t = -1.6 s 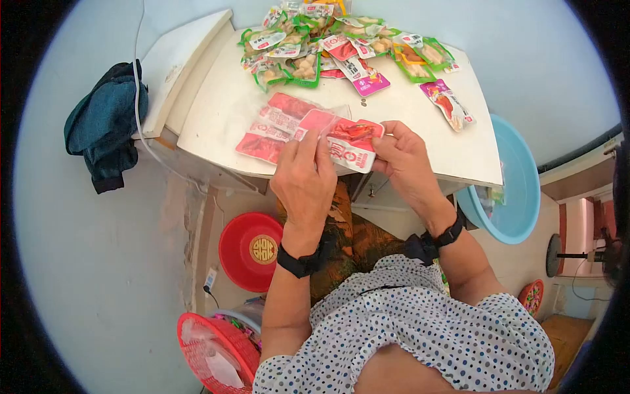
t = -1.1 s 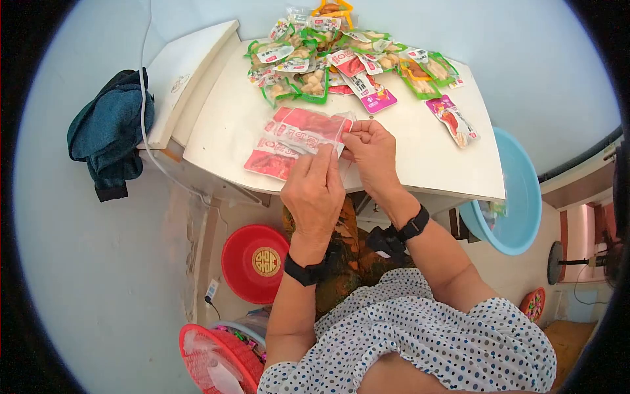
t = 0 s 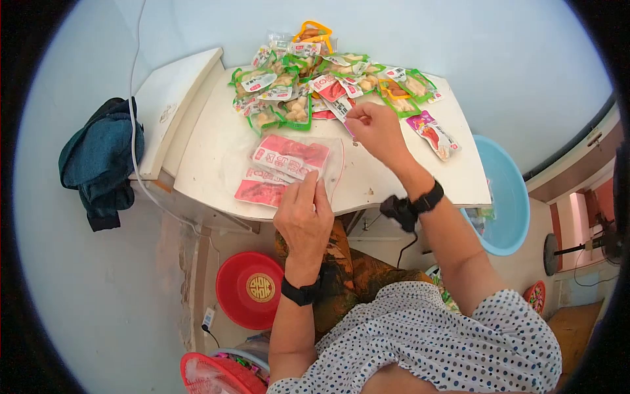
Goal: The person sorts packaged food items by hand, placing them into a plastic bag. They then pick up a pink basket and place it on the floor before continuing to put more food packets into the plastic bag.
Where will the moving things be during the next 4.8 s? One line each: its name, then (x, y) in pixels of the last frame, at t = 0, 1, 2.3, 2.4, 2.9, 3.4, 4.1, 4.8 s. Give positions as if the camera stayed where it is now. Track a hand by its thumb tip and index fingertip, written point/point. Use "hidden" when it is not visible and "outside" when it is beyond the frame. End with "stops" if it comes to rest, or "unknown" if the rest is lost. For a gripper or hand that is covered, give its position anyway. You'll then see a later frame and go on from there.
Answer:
red and white snack packet: (329, 89) (379, 130) (397, 166) (400, 166) (397, 170) (334, 184) (269, 187) (274, 188)
left hand: (318, 182)/(314, 173) (317, 183)/(315, 173) (321, 190)/(312, 173) (320, 191)/(311, 177) (319, 188)/(311, 182) (322, 186)/(314, 182) (318, 191)/(307, 177) (322, 226)/(301, 208)
right hand: (349, 121)/(350, 114) (407, 136)/(405, 134) (390, 167)/(387, 129) (393, 158)/(396, 131) (425, 163)/(414, 157) (366, 186)/(359, 179) (310, 187)/(313, 173) (346, 158)/(349, 137)

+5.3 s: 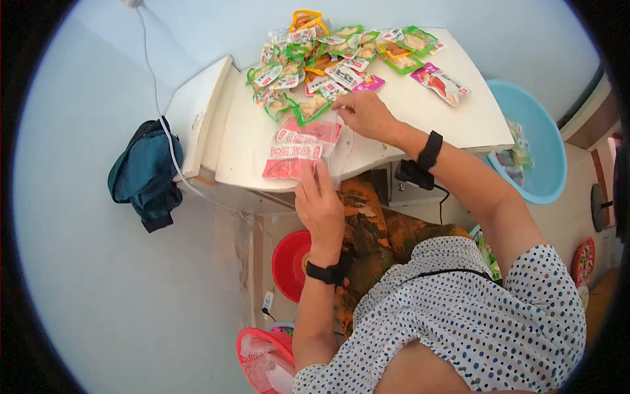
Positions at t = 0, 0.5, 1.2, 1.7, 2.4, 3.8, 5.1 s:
clear zip bag with red packets: (305, 148) (306, 145) (342, 236) (354, 238) (362, 243) (352, 263) (352, 265)
left hand: (325, 186)/(319, 162) (287, 184)/(281, 165) (291, 239)/(299, 232) (293, 234)/(293, 226) (334, 231)/(331, 233) (303, 287)/(290, 279) (335, 247)/(335, 251)
right hand: (341, 110)/(334, 109) (349, 123)/(342, 120) (354, 187)/(353, 191) (356, 187)/(354, 190) (364, 200)/(362, 203) (369, 239)/(366, 240) (388, 276)/(374, 274)

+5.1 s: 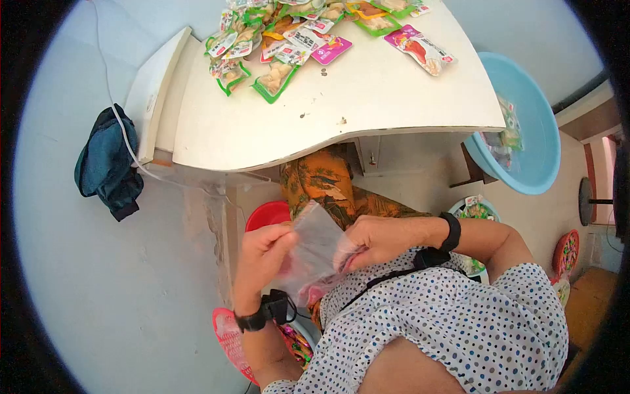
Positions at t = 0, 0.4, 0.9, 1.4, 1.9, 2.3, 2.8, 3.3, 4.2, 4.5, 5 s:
clear zip bag with red packets: (315, 254) (337, 250) (342, 252) (578, 100) (527, 122) (500, 142) stops
crumpled clear plastic bag: (247, 349) (247, 349) (247, 349) (247, 349) (247, 349) (247, 349) (247, 349) (247, 349) (235, 337) stops
left hand: (292, 237)/(293, 241) (333, 256)/(339, 248) (339, 251)/(342, 248) (331, 228)/(335, 234) (331, 229)/(335, 236) (328, 231)/(333, 236) (279, 249)/(281, 248) (218, 351)/(219, 352) (241, 336)/(241, 341) (229, 338)/(223, 334) (238, 332)/(237, 328)
right hand: (355, 271)/(338, 268) (362, 242)/(344, 202) (369, 259)/(353, 244) (551, 110)/(546, 98) (526, 134)/(524, 127) (528, 123)/(524, 123) (341, 76)/(335, 64) (303, 108)/(301, 98) (306, 99)/(305, 89) (307, 102)/(304, 91) (303, 107)/(300, 95)

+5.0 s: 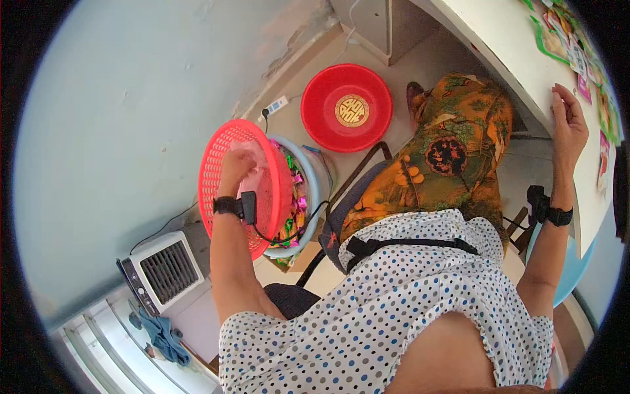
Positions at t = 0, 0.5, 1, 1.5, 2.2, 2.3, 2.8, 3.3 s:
crumpled clear plastic bag: (248, 165) (225, 193) outside hidden hidden hidden hidden hidden
spare clear plastic bag: hidden (190, 179) outside hidden hidden hidden hidden hidden
left hand: (252, 162)/(254, 157) (174, 187)/(172, 189) (341, 44)/(376, 6) unknown
right hand: (557, 95)/(557, 85) (554, 96)/(552, 85) (570, 95)/(557, 78) unknown

